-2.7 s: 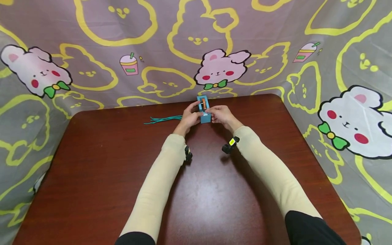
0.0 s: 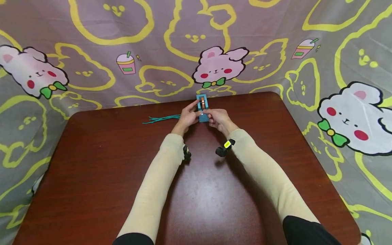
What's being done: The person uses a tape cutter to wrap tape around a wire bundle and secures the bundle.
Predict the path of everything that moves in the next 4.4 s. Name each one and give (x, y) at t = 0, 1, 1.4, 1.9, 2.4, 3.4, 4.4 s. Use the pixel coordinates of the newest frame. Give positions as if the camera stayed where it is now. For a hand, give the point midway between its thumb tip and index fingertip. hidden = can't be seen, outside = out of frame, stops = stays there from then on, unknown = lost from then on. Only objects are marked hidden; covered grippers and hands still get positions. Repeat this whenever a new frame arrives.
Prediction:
translucent orange tape strip: (203, 108) (203, 111) (204, 111) (204, 113) (204, 115) (204, 117) (205, 119)
right hand: (204, 112) (205, 114) (204, 116) (205, 118) (205, 120) (205, 122) (206, 126)

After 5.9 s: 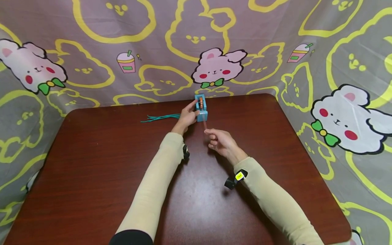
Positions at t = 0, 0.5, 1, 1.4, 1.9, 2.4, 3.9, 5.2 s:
translucent orange tape strip: (204, 121) (205, 123) (205, 124) (205, 126) (206, 126) (206, 128) (206, 132) (208, 135)
right hand: (205, 131) (206, 133) (206, 136) (207, 138) (208, 141) (209, 145) (209, 153) (213, 156)

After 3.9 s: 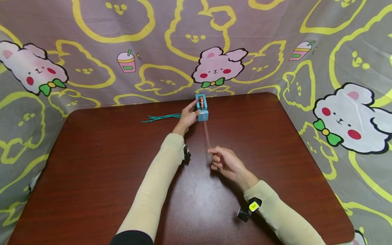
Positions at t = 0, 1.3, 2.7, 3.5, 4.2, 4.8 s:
left hand: (198, 104) (195, 105) (162, 114) (162, 118) stops

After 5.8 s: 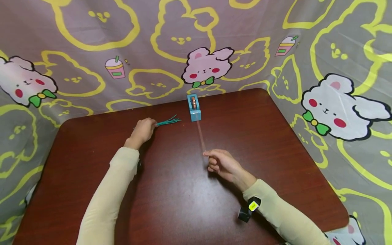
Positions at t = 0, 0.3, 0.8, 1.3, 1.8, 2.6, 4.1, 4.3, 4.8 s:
teal wire bundle: (159, 124) (162, 127) (176, 137) (195, 144) (204, 149) stops
left hand: (156, 125) (158, 129) (172, 139) (190, 147) (198, 153) stops
right hand: (204, 155) (204, 155) (204, 155) (204, 155) (204, 155) (203, 156) (202, 156) (204, 154) (208, 145)

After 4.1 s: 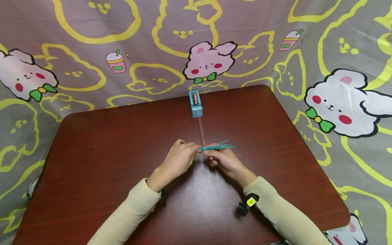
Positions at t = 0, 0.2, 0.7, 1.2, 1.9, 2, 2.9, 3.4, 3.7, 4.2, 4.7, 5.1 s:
right hand: (204, 152) (205, 150) (210, 141) (211, 152) (211, 151) (211, 151) (208, 149) (209, 147) (210, 147) (206, 142) (205, 138) (207, 146)

